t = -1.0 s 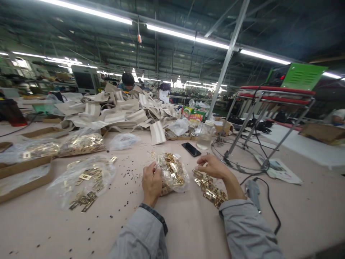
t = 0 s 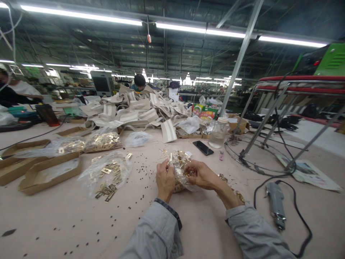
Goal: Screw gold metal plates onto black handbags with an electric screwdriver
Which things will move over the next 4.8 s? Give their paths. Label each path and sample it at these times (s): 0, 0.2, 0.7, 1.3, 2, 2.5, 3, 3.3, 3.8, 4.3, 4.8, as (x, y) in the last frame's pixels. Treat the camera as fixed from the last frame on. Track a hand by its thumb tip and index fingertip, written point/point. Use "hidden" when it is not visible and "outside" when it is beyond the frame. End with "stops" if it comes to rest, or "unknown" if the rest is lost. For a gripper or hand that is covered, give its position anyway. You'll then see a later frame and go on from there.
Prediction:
left hand: (170, 166)/(170, 160) (170, 165)/(171, 160) (170, 165)/(171, 160) (174, 169)/(170, 161) (168, 169)/(172, 163) (169, 170)/(171, 162) (178, 166)/(169, 160) (170, 167)/(172, 168) (169, 168)/(172, 169) (176, 169)/(173, 169) (181, 167)/(172, 164)
right hand: (191, 180)/(186, 175) (190, 179)/(187, 174) (212, 158)/(211, 158) (190, 175)/(184, 168) (188, 170)/(186, 171) (184, 174)/(183, 175) (207, 167)/(210, 169) (199, 161)/(198, 162) (193, 178)/(189, 177) (181, 166)/(182, 168) (204, 164)/(207, 165)

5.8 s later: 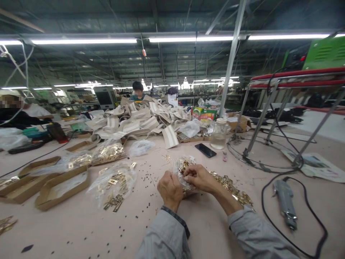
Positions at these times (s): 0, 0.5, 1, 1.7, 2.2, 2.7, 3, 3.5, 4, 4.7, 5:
right hand: (186, 180)/(186, 179) (190, 182)/(183, 177) (194, 184)/(191, 183) (203, 171)/(204, 169) (217, 166)/(218, 166) (189, 185)/(185, 182) (185, 184)/(186, 185) (192, 171)/(193, 172) (208, 164)/(212, 165) (191, 177)/(189, 172) (191, 176)/(190, 176)

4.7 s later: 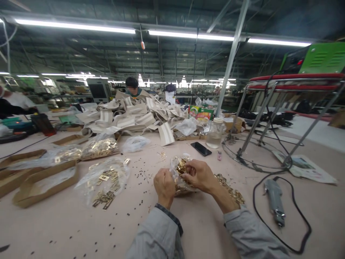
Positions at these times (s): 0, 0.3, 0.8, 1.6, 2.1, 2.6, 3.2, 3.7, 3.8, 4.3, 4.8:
right hand: (187, 175)/(185, 170) (187, 173)/(186, 173) (186, 170)/(187, 174) (213, 161)/(212, 161) (185, 169)/(186, 164) (190, 164)/(188, 163) (217, 154)/(218, 161) (189, 171)/(189, 169) (187, 174)/(187, 171) (188, 167)/(188, 168) (190, 166)/(189, 167)

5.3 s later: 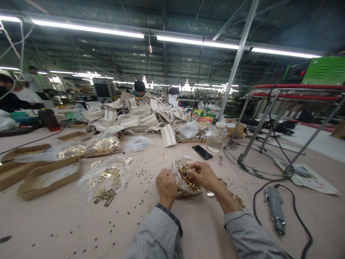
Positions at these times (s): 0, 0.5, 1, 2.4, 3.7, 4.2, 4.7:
right hand: (189, 170)/(189, 171) (192, 171)/(191, 170) (205, 167)/(203, 166) (190, 167)/(190, 167) (200, 181)/(195, 182) (194, 177)/(195, 175) (210, 170)/(212, 168)

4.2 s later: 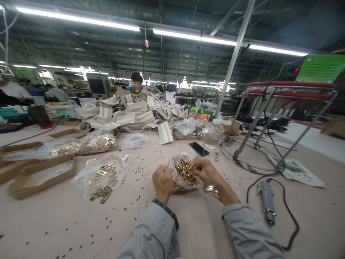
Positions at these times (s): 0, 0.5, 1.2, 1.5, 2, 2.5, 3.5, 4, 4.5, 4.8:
right hand: (190, 173)/(192, 171) (206, 166)/(208, 164) (182, 180)/(179, 178) (181, 176)/(181, 178) (179, 170)/(179, 170) (190, 160)/(189, 162) (183, 177)/(181, 178) (185, 165)/(186, 166) (199, 163)/(198, 163) (182, 170)/(180, 166)

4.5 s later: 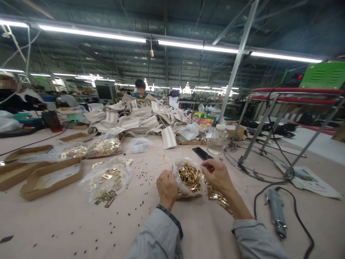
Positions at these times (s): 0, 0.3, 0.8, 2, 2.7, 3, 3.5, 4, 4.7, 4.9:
right hand: (204, 168)/(203, 169) (187, 175)/(185, 171) (187, 175)/(186, 171) (204, 167)/(203, 166) (196, 175)/(191, 173) (185, 172)/(183, 172) (203, 165)/(204, 168) (200, 168)/(199, 169) (184, 178)/(184, 181) (185, 176)/(185, 178)

